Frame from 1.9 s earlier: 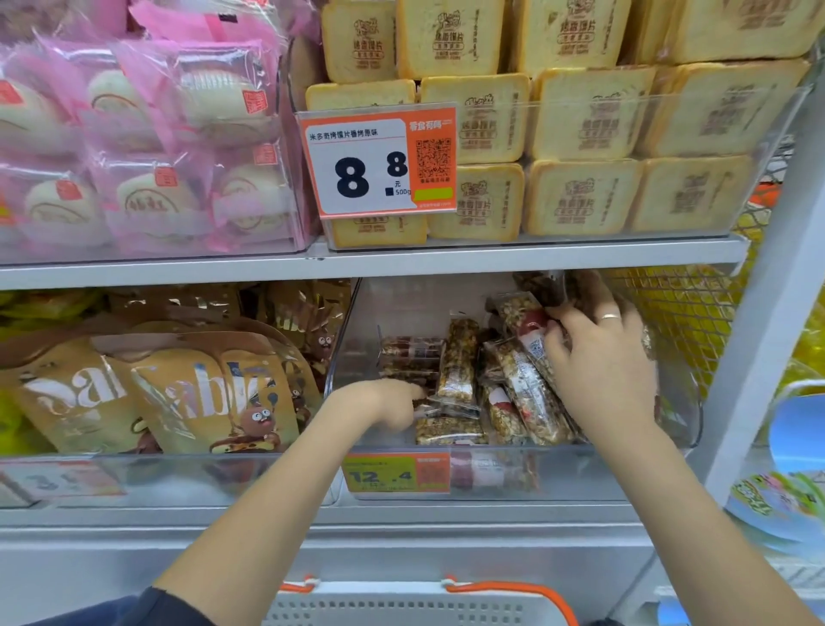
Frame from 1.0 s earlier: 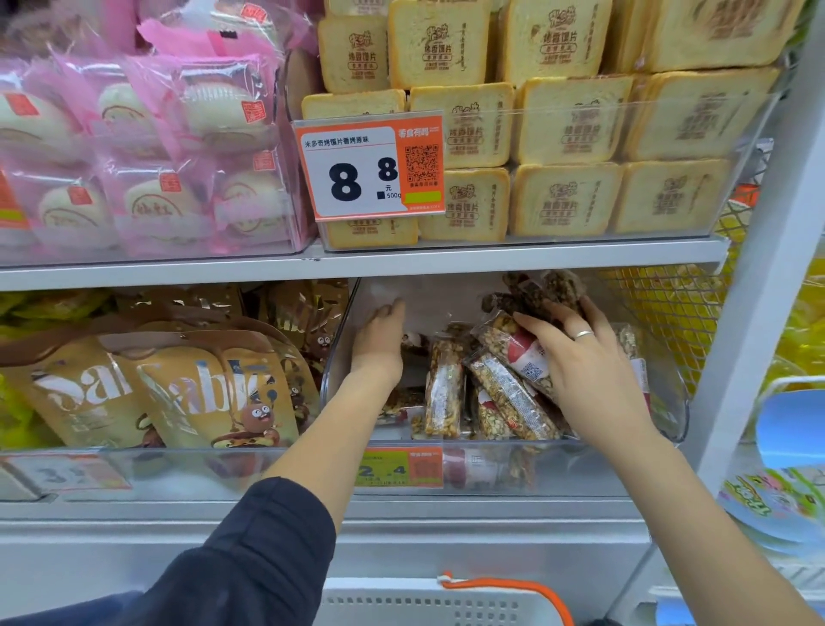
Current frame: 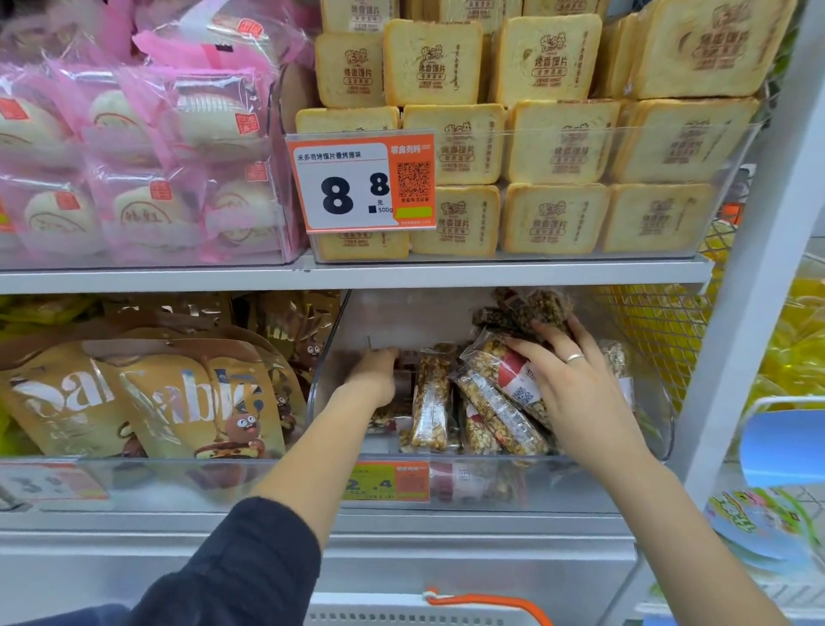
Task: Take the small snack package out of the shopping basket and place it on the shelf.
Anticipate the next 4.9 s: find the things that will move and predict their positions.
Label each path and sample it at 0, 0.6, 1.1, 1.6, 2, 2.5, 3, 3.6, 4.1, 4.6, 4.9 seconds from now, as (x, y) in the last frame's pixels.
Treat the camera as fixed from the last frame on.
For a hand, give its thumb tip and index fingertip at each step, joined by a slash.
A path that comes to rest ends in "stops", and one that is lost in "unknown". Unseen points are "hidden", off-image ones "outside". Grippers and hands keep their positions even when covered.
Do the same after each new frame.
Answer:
pile of wrapped nut bars: (522, 374) (529, 365) (533, 369) (551, 364) (559, 366) (553, 370) (556, 368) stops
wrapped nut bar with red-white label: (431, 403) (457, 399) (453, 387) hidden hidden hidden (406, 375) (443, 390) (436, 378) (434, 376) (447, 375)
left hand: (378, 378)/(399, 347) (424, 414)/(449, 373) (400, 363)/(413, 361) (469, 376)/(481, 379) (450, 413)/(492, 394) (412, 381)/(419, 373) (422, 348)/(419, 339) (423, 406)/(434, 374) (409, 400)/(412, 366) (403, 394)/(414, 365) (410, 436)/(414, 391)
right hand: (542, 371)/(514, 342) (410, 434)/(441, 371) (484, 383)/(471, 371) (458, 395)/(486, 371) (465, 439)/(471, 395) (460, 435)/(488, 405) (469, 423)/(481, 381) (469, 430)/(481, 385) (469, 424)/(480, 378) stops

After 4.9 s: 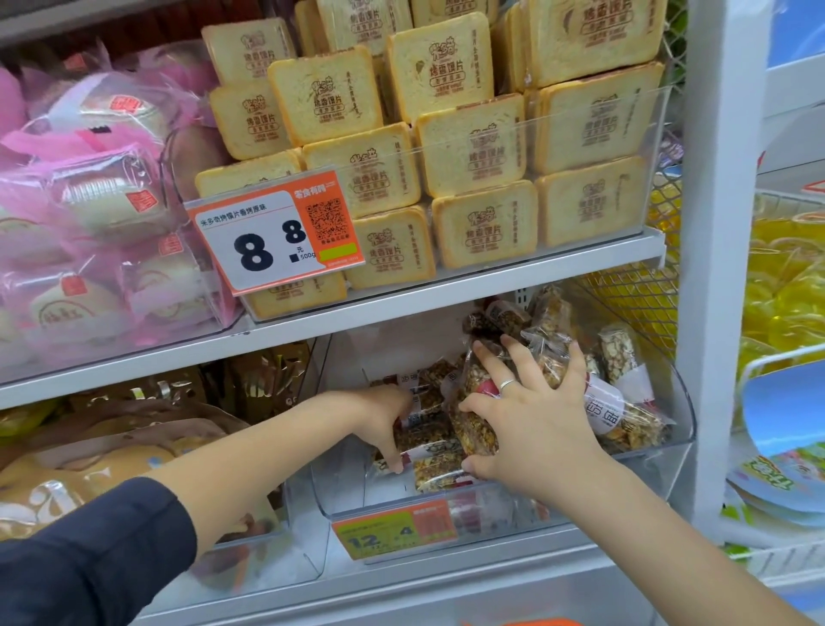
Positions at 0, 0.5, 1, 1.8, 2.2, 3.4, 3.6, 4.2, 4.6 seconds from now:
wrapped nut bar with red-white label: (419, 441) (414, 450) (418, 417) (421, 426) (430, 428) hidden hidden hidden hidden
wrapped nut bar with red-white label: (442, 470) (442, 470) (442, 470) (442, 470) (442, 470) (420, 467) (427, 458) (435, 461) (451, 460)
left hand: (407, 470)/(405, 419) (397, 426)/(417, 426) (398, 453)/(408, 395) (385, 459)/(407, 405) (418, 461)/(426, 433) (419, 486)/(416, 475) (390, 478)/(405, 435) (419, 483)/(419, 443) (438, 490)/(455, 480)
right hand: (454, 453)/(458, 398) (458, 450)/(457, 399) (459, 465)/(457, 418) (455, 450)/(452, 400) (458, 440)/(454, 398) (457, 443)/(454, 399) (485, 474)/(474, 427) (473, 449)/(435, 409) (483, 443)/(469, 444)

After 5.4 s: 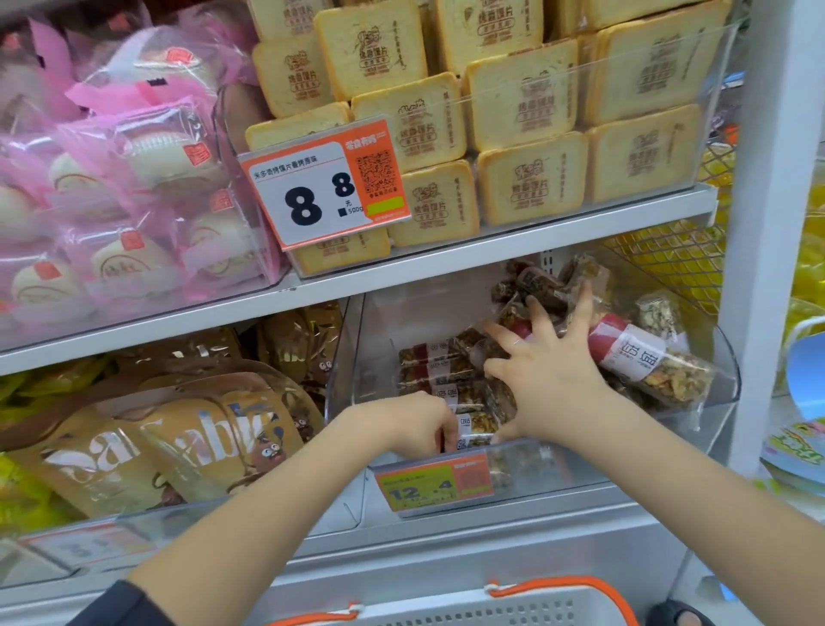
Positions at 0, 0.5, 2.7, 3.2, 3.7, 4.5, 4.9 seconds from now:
left hand: (434, 443)/(451, 451) (456, 414)/(458, 362) unknown
right hand: (483, 423)/(475, 355) (505, 409)/(482, 367) (496, 384)/(472, 344) (493, 384)/(471, 344) (495, 385)/(471, 346) (484, 382)/(471, 297) (510, 351)/(475, 292)

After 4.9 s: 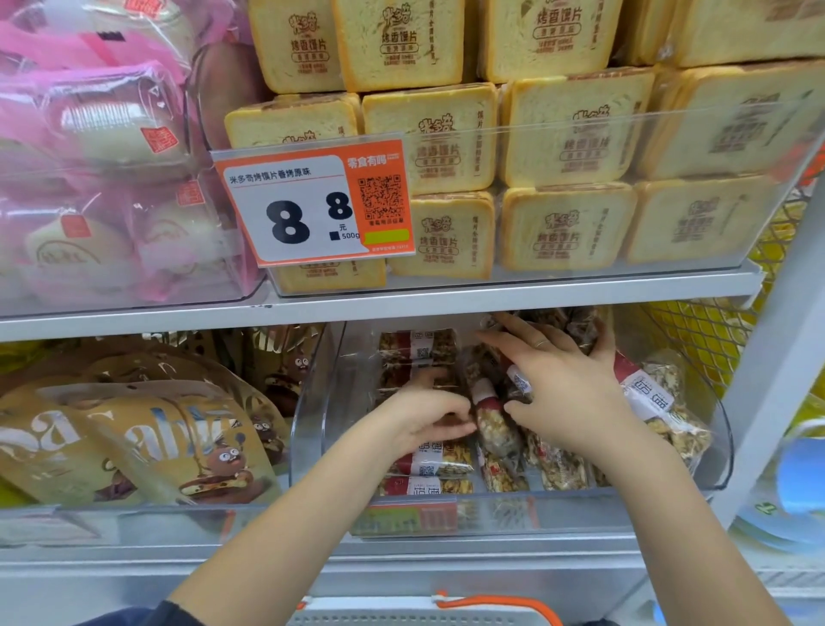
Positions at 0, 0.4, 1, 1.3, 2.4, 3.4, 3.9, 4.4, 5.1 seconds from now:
wrapped nut bar with red-white label: (491, 416) (477, 412) (440, 390) (429, 366) (420, 362) stops
wrapped nut bar with red-white label: (503, 471) (503, 471) (503, 471) (503, 471) (496, 465) (430, 408) (439, 453) (433, 399) (434, 398)
left hand: (473, 415)/(464, 372) (507, 436)/(480, 381) (426, 411)/(435, 365) (388, 353)/(411, 351) (468, 456)/(509, 433) (403, 424)/(431, 372) (413, 416)/(470, 425) (415, 405)/(417, 362) (436, 367)/(432, 356)
right hand: (499, 389)/(473, 318) (501, 388)/(472, 321) (497, 382)/(473, 322) (498, 383)/(472, 324) (502, 387)/(472, 328) (503, 378)/(470, 340) (500, 379)/(468, 339) (502, 388)/(485, 312) (501, 373)/(503, 317)

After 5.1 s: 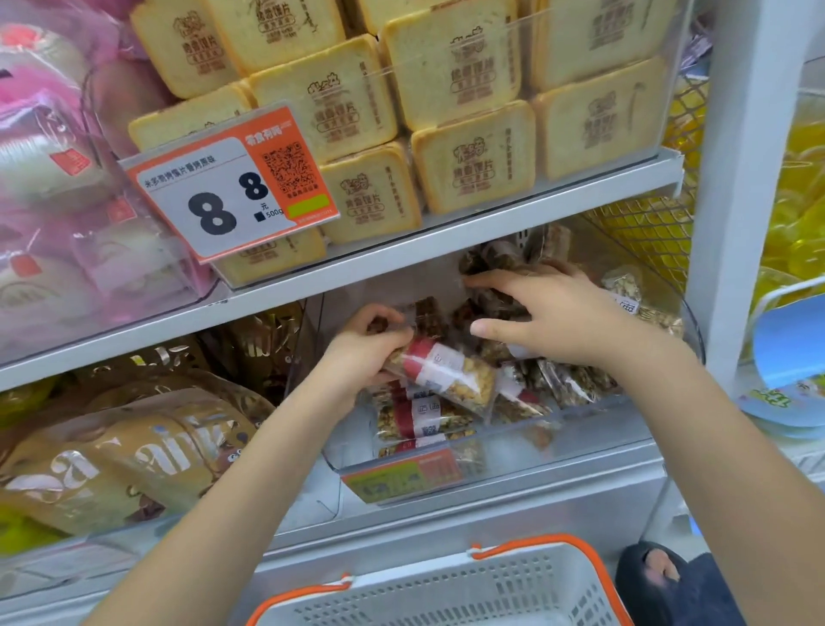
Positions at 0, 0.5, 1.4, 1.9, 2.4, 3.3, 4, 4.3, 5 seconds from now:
pile of wrapped nut bars: (554, 323) (552, 325) (554, 320) (553, 318) (536, 314) (522, 310) stops
wrapped nut bar with red-white label: (442, 372) (433, 417) (435, 415) (430, 394) hidden hidden (418, 394) (418, 394) hidden
wrapped nut bar with red-white label: (516, 391) (516, 391) (476, 369) (462, 366) (429, 368) (390, 368) (412, 432) (414, 432) (402, 436)
left hand: (413, 331)/(408, 321) (384, 395)/(401, 366) (420, 425)/(428, 392) (398, 405)/(426, 372) (460, 387)/(439, 336) (414, 392)/(413, 340) (428, 433)/(426, 417) (428, 407)/(424, 423) (428, 399)/(428, 388)
right hand: (469, 318)/(464, 267) (476, 329)/(461, 300) (496, 378)/(477, 339) (492, 377)/(474, 334) (491, 401)/(473, 350) (453, 384)/(430, 358) (445, 437)/(437, 418) (449, 382)/(456, 367) (521, 422)/(534, 346)

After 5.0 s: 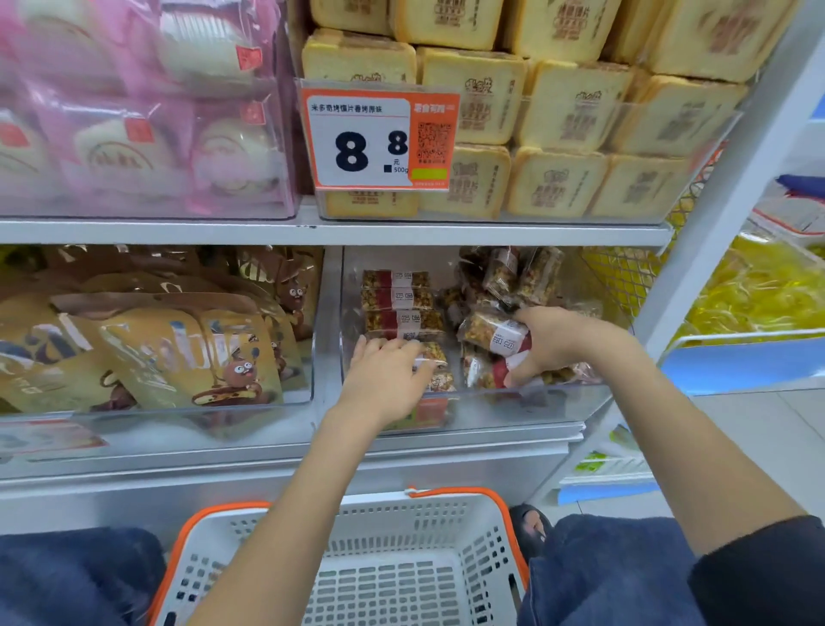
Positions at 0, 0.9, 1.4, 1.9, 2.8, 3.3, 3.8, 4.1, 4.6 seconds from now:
pile of wrapped nut bars: (516, 303) (519, 315) (515, 309) (515, 309) (515, 309) (515, 309) (505, 321) (514, 327) (515, 327)
wrapped nut bar with red-white label: (499, 336) (376, 291) hidden hidden hidden hidden hidden hidden hidden
wrapped nut bar with red-white label: hidden hidden (422, 296) (428, 356) (423, 324) hidden hidden hidden hidden
wrapped nut bar with red-white label: (583, 336) (583, 336) (583, 336) (556, 326) (505, 307) (436, 339) (442, 340) (442, 339) (442, 329)
left hand: (428, 356)/(422, 349) (426, 333)/(418, 313) (391, 283)/(382, 266) (438, 319)/(432, 328) (390, 271)/(404, 276) (452, 350)/(462, 273) (441, 347)/(443, 301) (448, 346)/(441, 303) (456, 340)/(445, 304)
right hand: (501, 389)/(515, 335) (455, 314)/(469, 264) (415, 320)/(423, 297) (525, 317)/(566, 291) (496, 283)/(532, 262) (430, 280)/(410, 276) (476, 303)/(500, 254) (531, 328)/(529, 334) (484, 322)/(491, 258)

